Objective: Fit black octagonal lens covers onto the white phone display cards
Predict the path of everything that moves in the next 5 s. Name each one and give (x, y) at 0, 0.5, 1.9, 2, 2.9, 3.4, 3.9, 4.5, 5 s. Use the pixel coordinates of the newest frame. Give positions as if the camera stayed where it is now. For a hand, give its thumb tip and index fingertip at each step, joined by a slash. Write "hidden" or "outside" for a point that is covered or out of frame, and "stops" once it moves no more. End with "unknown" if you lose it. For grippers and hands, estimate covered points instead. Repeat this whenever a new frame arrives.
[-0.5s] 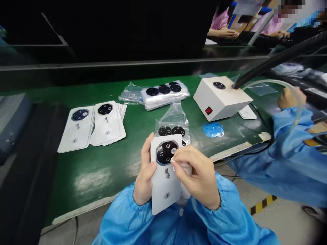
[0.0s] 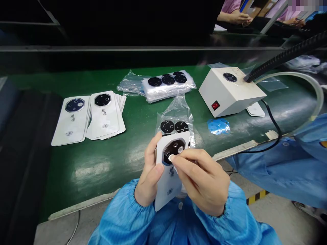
white phone display card: (171, 171) (171, 170) (169, 171) (169, 171) (167, 174) (167, 178) (168, 179) (172, 187) (169, 215)
white wiping cloth: (173, 159) (173, 160) (186, 165) (186, 165) (180, 162) (179, 163) (176, 162) (190, 164) (215, 203)
left hand: (162, 163)/(158, 136) (162, 161)/(155, 135) (161, 155)/(155, 132) (161, 156)/(156, 132) (163, 162)/(159, 138) (166, 164)/(159, 138) (166, 163)/(163, 138) (165, 168)/(164, 139) (157, 188)/(155, 145)
right hand: (180, 163)/(169, 162) (181, 164)/(171, 161) (179, 163)/(175, 162) (179, 161)/(176, 159) (173, 154)/(169, 158) (172, 155)/(170, 160) (174, 156)/(170, 161) (184, 159)/(179, 159) (199, 183)/(199, 192)

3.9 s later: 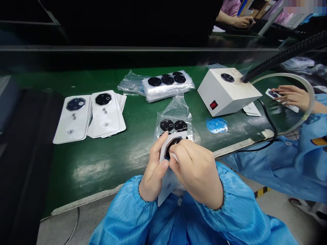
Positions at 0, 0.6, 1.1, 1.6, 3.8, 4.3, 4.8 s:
white phone display card: (168, 174) (172, 181) (169, 204) (171, 199) (155, 189) (154, 191) (154, 176)
white wiping cloth: (175, 157) (188, 159) (213, 191) (239, 168) (237, 89) stops
left hand: (166, 159)/(163, 135) (165, 163)/(164, 136) (158, 180)/(156, 141) (157, 180)/(145, 136) (139, 175)/(130, 132) (134, 176)/(127, 130) (138, 157)/(124, 129)
right hand: (174, 152)/(170, 157) (183, 155)/(178, 155) (197, 176)/(196, 182) (223, 152)/(223, 153) (258, 79)/(258, 77) unknown

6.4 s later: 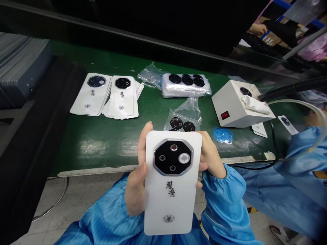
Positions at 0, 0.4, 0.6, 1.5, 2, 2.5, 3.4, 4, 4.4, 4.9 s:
white phone display card: (171, 186) (168, 170) (173, 170) (182, 183) (179, 182) (177, 182) (177, 191) (179, 189) stops
black octagonal lens cover: (196, 145) (196, 145) (207, 143) (195, 162) (187, 161) (187, 161) (192, 204) (190, 169) (188, 166) (189, 165)
left hand: (148, 156)/(149, 121) (156, 144)/(149, 120) (160, 144)/(158, 121) (169, 154)/(172, 132) (176, 162)/(173, 135) (178, 163)/(174, 134) (175, 174)/(165, 133) (172, 163)/(174, 139) (175, 166)/(175, 138) (176, 162)/(178, 138)
right hand: (188, 145)/(189, 137) (190, 147)/(192, 135) (199, 151)/(208, 133) (186, 172)/(201, 150) (181, 172)/(193, 150) (184, 173)/(193, 152) (183, 217)/(195, 199) (180, 183)/(193, 159) (181, 179)/(192, 155) (182, 178)/(192, 155)

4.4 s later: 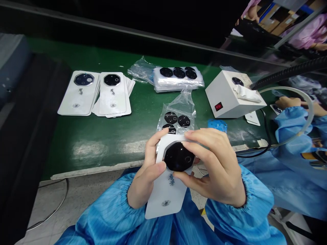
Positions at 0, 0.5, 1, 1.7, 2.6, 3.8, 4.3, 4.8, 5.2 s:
left hand: (167, 158)/(166, 130) (168, 155)/(168, 130) (166, 155)/(163, 131) (165, 158)/(162, 133) (167, 161)/(161, 134) (171, 164)/(163, 132) (167, 164)/(159, 135) (165, 163)/(159, 136) (164, 162)/(157, 136)
right hand: (175, 171)/(183, 146) (176, 169)/(183, 146) (172, 172)/(180, 146) (174, 173)/(178, 147) (175, 179)/(184, 151) (177, 175)/(183, 149) (174, 178)/(182, 152) stops

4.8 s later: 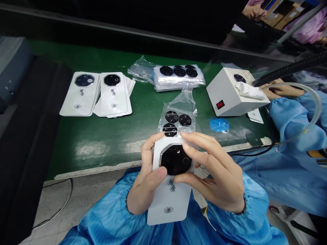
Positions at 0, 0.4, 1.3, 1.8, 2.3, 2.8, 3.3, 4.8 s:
black octagonal lens cover: (176, 160) (177, 159) (180, 160) (191, 165) (181, 162) (180, 162) stops
left hand: (167, 163)/(159, 135) (165, 162)/(158, 135) (168, 160)/(164, 134) (164, 150)/(171, 135) (164, 156)/(166, 134) (170, 165)/(166, 134) (171, 166)/(166, 135) (167, 159)/(161, 136)
right hand: (174, 177)/(183, 151) (174, 176)/(181, 150) (176, 177)/(184, 148) (184, 187)/(194, 149) (177, 180)/(189, 150) (178, 179)/(187, 151) (177, 180)/(187, 154) (174, 180)/(185, 152)

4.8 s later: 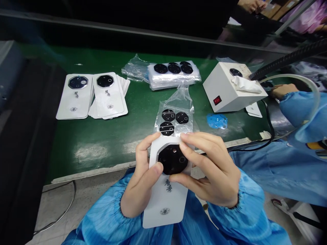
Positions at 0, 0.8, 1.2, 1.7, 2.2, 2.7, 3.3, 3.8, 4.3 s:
white phone display card: (168, 184) (173, 185) (174, 187) (174, 187) (177, 180) (179, 182) (179, 184) (178, 176) (177, 170)
black octagonal lens cover: (173, 159) (176, 159) (177, 158) (177, 160) (179, 153) (182, 157) (181, 155) (181, 147) (178, 143)
left hand: (162, 158)/(156, 135) (165, 160)/(158, 132) (166, 159)/(159, 126) (173, 169)/(158, 127) (173, 156)/(158, 122) (178, 165)/(160, 127) (178, 161)/(161, 124) (174, 153)/(175, 162) (172, 153)/(170, 165)
right hand: (169, 178)/(179, 149) (175, 178)/(182, 149) (178, 180)/(182, 147) (179, 183)/(185, 150) (191, 149)/(192, 116) (196, 150)/(201, 157) (195, 143)/(202, 157) (193, 139)/(196, 148) (181, 157)/(182, 159)

